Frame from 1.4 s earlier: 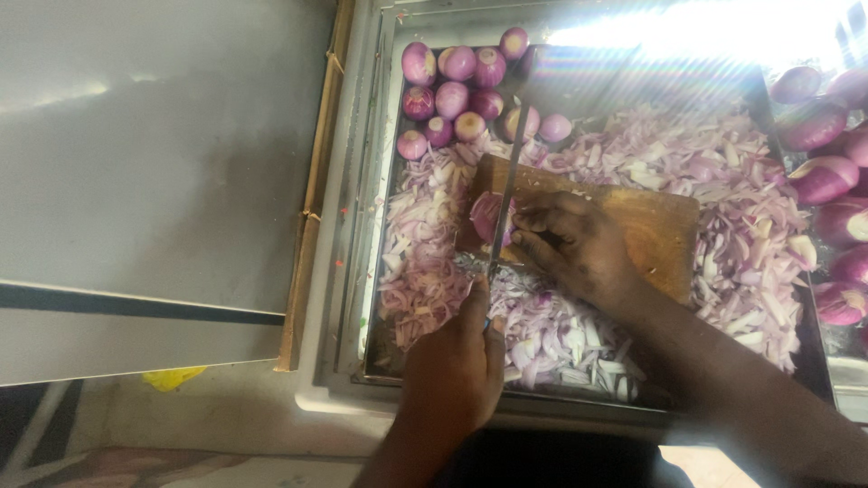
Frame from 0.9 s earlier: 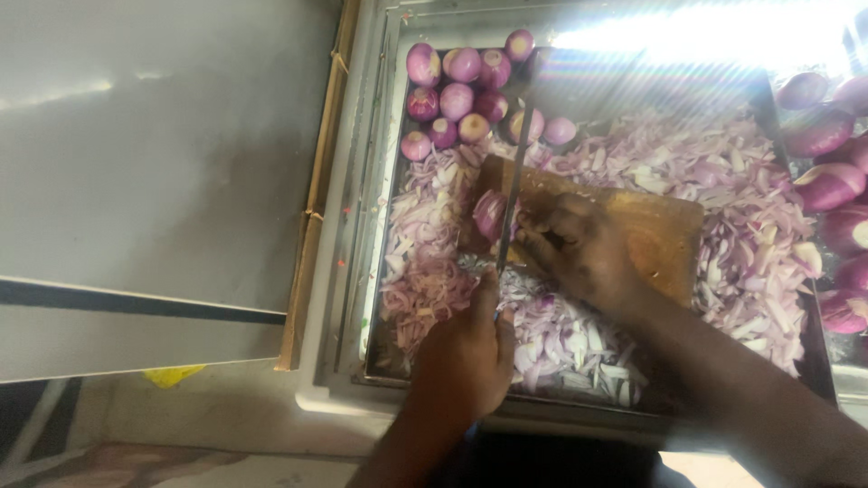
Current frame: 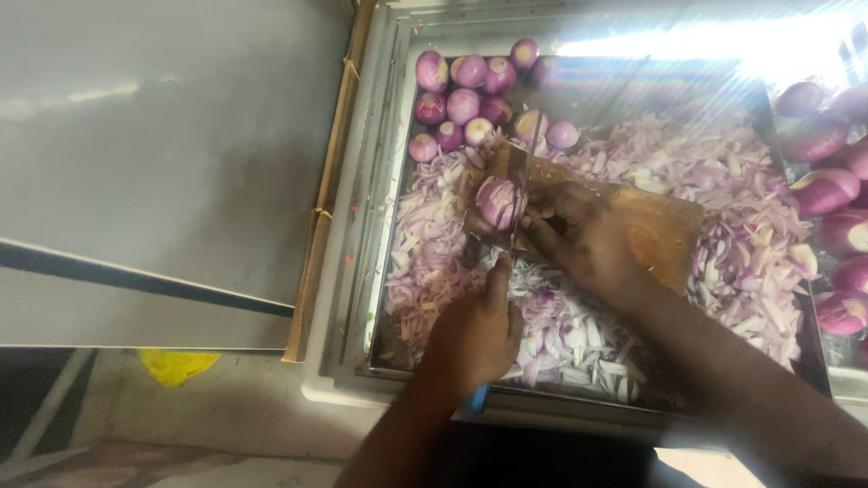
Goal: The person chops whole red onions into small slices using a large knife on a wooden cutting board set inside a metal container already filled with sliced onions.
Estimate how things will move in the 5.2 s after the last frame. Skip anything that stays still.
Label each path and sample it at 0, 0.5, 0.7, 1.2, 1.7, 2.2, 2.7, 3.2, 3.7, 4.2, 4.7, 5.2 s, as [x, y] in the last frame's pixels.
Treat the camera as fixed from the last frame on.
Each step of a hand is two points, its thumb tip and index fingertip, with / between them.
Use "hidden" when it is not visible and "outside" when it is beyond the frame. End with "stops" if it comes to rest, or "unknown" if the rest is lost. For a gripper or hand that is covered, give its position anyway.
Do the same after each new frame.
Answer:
large knife with blue handle: [519, 203] [524, 161] [511, 162] [506, 185] [504, 199] [508, 204] [519, 199] [508, 244] [477, 236] [456, 226] [471, 230] [463, 237]
red onion half: [496, 202] [499, 194] [495, 192] [494, 194] [497, 195] [501, 200] [501, 200] [501, 200] [501, 200] [501, 200] [507, 183] [501, 201]
red onion half: [519, 207] [521, 204] [520, 201] [520, 200] [523, 200] [522, 200] [533, 207] hidden hidden hidden hidden [631, 252]
left hand: [516, 313]/[498, 257] [489, 291]/[478, 238] [480, 290]/[469, 234] [482, 315]/[471, 256] [489, 316]/[476, 262] [490, 317]/[481, 258] [493, 311]/[490, 249] [477, 376]/[472, 328] [454, 387]/[445, 339] [451, 376]/[435, 327] [459, 374]/[444, 326] [459, 366]/[446, 323]
right hand: [525, 222]/[534, 214] [524, 222]/[540, 181] [513, 223]/[523, 173] [507, 227]/[520, 176] [515, 226]/[526, 176] [518, 235]/[531, 185] [528, 220]/[535, 189] [532, 219]/[545, 195] [645, 237]/[636, 212] [507, 187]/[489, 162] [504, 195]/[499, 170] [486, 231]/[476, 185]

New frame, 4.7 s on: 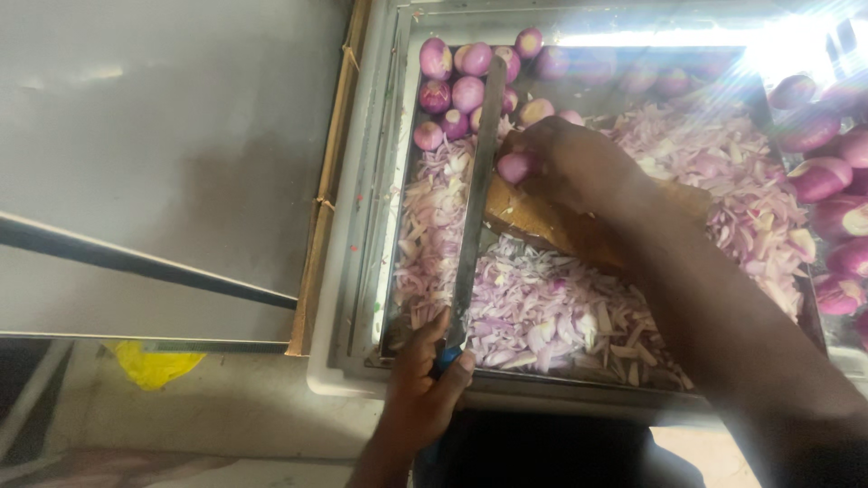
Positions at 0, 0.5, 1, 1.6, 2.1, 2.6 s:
large knife with blue handle: [475, 217] [466, 225] [487, 230] [484, 220] [503, 217] [506, 211]
red onion half: [514, 167] [510, 183] [520, 206] [517, 209] [524, 206] [526, 205]
left hand: [466, 361]/[448, 314] [466, 353]/[450, 311] [478, 353]/[462, 298] [493, 326]/[479, 262] [500, 318]/[485, 252] [498, 320]/[484, 258]
right hand: [510, 180]/[504, 156] [493, 215]/[483, 170] [523, 239]/[532, 192] [527, 228]/[524, 198] [530, 222]/[529, 200] [531, 221]/[534, 195]

